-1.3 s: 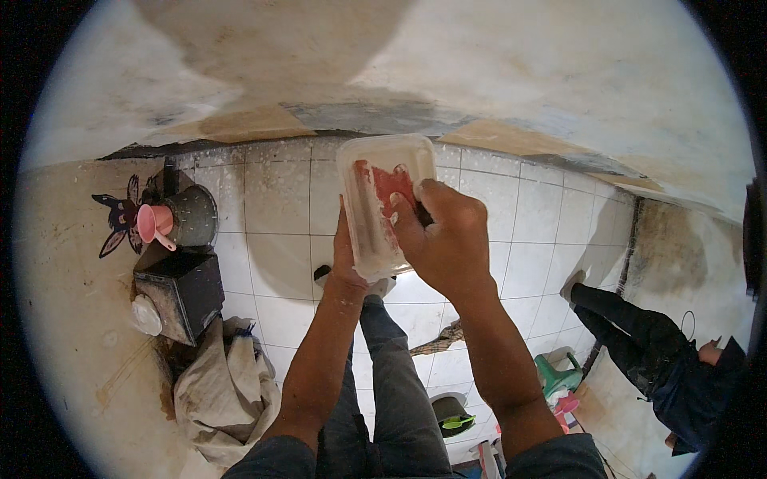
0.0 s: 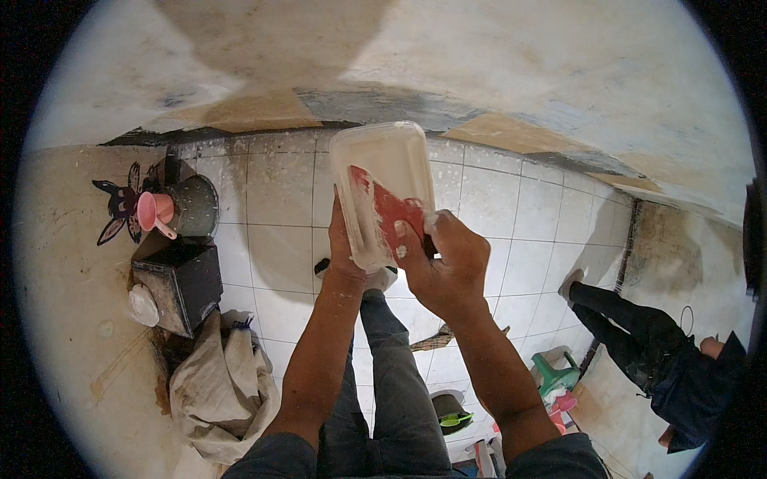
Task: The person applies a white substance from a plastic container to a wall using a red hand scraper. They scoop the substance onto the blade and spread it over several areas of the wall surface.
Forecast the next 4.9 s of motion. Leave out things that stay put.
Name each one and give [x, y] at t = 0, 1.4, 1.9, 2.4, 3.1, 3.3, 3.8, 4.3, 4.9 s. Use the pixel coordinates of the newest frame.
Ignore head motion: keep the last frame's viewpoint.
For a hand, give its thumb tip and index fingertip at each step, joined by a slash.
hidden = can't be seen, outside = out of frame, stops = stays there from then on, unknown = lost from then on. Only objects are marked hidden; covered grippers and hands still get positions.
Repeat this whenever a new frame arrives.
rectangular plastic container: [382, 194] [374, 211] [361, 202] [302, 197] [282, 220] [280, 225] [293, 233] [327, 212] [347, 204]
red hand scraper: [386, 217] [390, 205] [399, 193] [424, 125] [418, 119] [419, 97] [443, 115] [364, 161] [346, 198]
left hand: [340, 190]/[377, 170] [327, 205]/[365, 186] [319, 199]/[354, 178] [263, 215]/[285, 189] [253, 222]/[273, 206] [251, 227]/[272, 212] [260, 236]/[281, 220] [292, 212]/[316, 196] [313, 199]/[340, 186]
right hand: [404, 224]/[424, 233] [402, 197]/[412, 206] [427, 190]/[427, 195] [432, 138]/[434, 137] [422, 130]/[422, 124] [425, 104]/[425, 97] [421, 107]/[431, 104] [378, 175]/[385, 162] [363, 201]/[373, 196]

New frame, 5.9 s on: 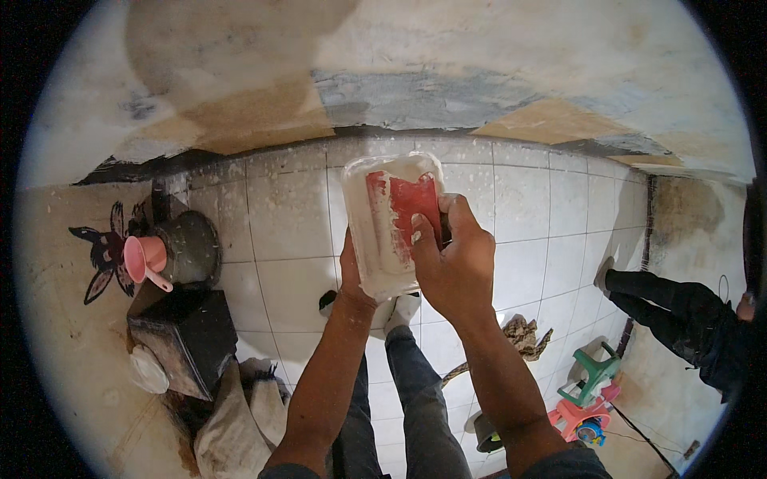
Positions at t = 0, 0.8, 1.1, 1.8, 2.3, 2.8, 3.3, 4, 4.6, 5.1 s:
rectangular plastic container: [393, 224] [350, 202] [319, 222] [301, 270] [287, 273] [288, 282] [281, 283] [277, 288] [270, 284] [265, 289]
red hand scraper: [403, 216] [426, 148] [423, 109] [423, 103] [483, 36] [477, 57] [450, 125] [324, 106] outside [435, 84]
left hand: [360, 217]/[387, 192] [306, 213]/[335, 188] [283, 237]/[303, 212] [268, 285]/[291, 261] [248, 285]/[269, 257] [251, 298]/[275, 271] [247, 299]/[271, 272] [247, 307]/[269, 281] [236, 303]/[255, 275] [237, 304]/[255, 277]
right hand: [423, 222]/[431, 212] [452, 167]/[445, 159] [439, 125]/[435, 121] [430, 112]/[433, 104] [497, 65]/[493, 55] [442, 77]/[454, 77] [454, 137]/[464, 125] [318, 127]/[331, 114] outside [427, 86]/[441, 83]

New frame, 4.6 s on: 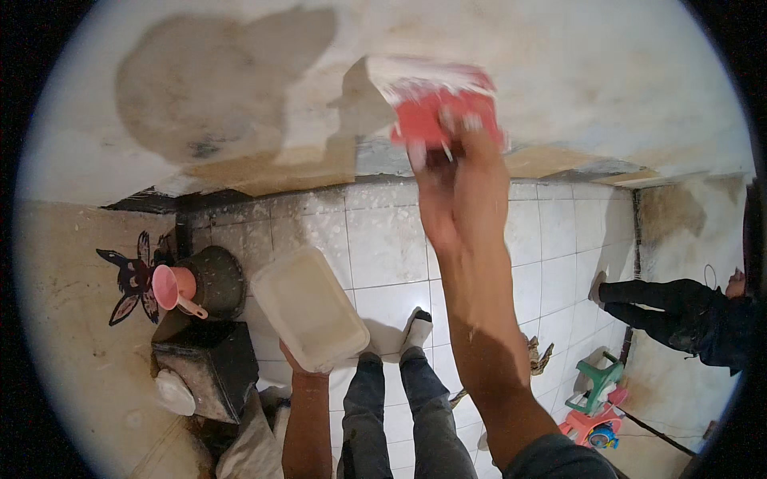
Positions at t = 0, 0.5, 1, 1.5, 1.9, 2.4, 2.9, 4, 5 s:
rectangular plastic container: [309, 309] [305, 314] [304, 312] [307, 316] [298, 320] [297, 320] [296, 328] [291, 316] [299, 325]
red hand scraper: [439, 102] [441, 147] [354, 165] [391, 124] [356, 177] [296, 151] [364, 176] [354, 190] [314, 154]
left hand: [280, 326]/[295, 302] [280, 326]/[296, 304] [275, 326]/[292, 299] [277, 333]/[294, 309] [272, 335]/[288, 310] [272, 335]/[288, 311] [270, 342]/[288, 318] [267, 323]/[286, 301] [277, 344]/[291, 320]
right hand: [447, 113]/[441, 106] [436, 149]/[445, 145] [351, 187]/[355, 167] [375, 131]/[386, 126] [358, 195]/[360, 178] [286, 180]/[299, 160] [350, 203]/[356, 200] [339, 215]/[341, 222] [307, 173]/[307, 167]

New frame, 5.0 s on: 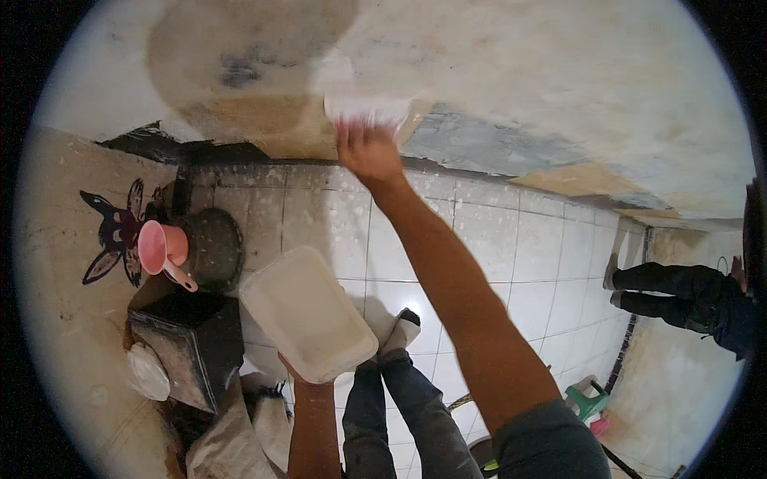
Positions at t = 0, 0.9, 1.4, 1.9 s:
rectangular plastic container: [308, 315] [413, 295] [448, 297] [441, 285]
red hand scraper: [366, 119] [484, 304] [462, 294] [510, 291]
left hand: [279, 335]/[300, 308] [369, 292]/[407, 274] [413, 282]/[448, 269] [399, 276]/[433, 262]
right hand: [353, 138]/[354, 132] [514, 302]/[518, 283] [481, 300]/[482, 292] [537, 288]/[534, 287]

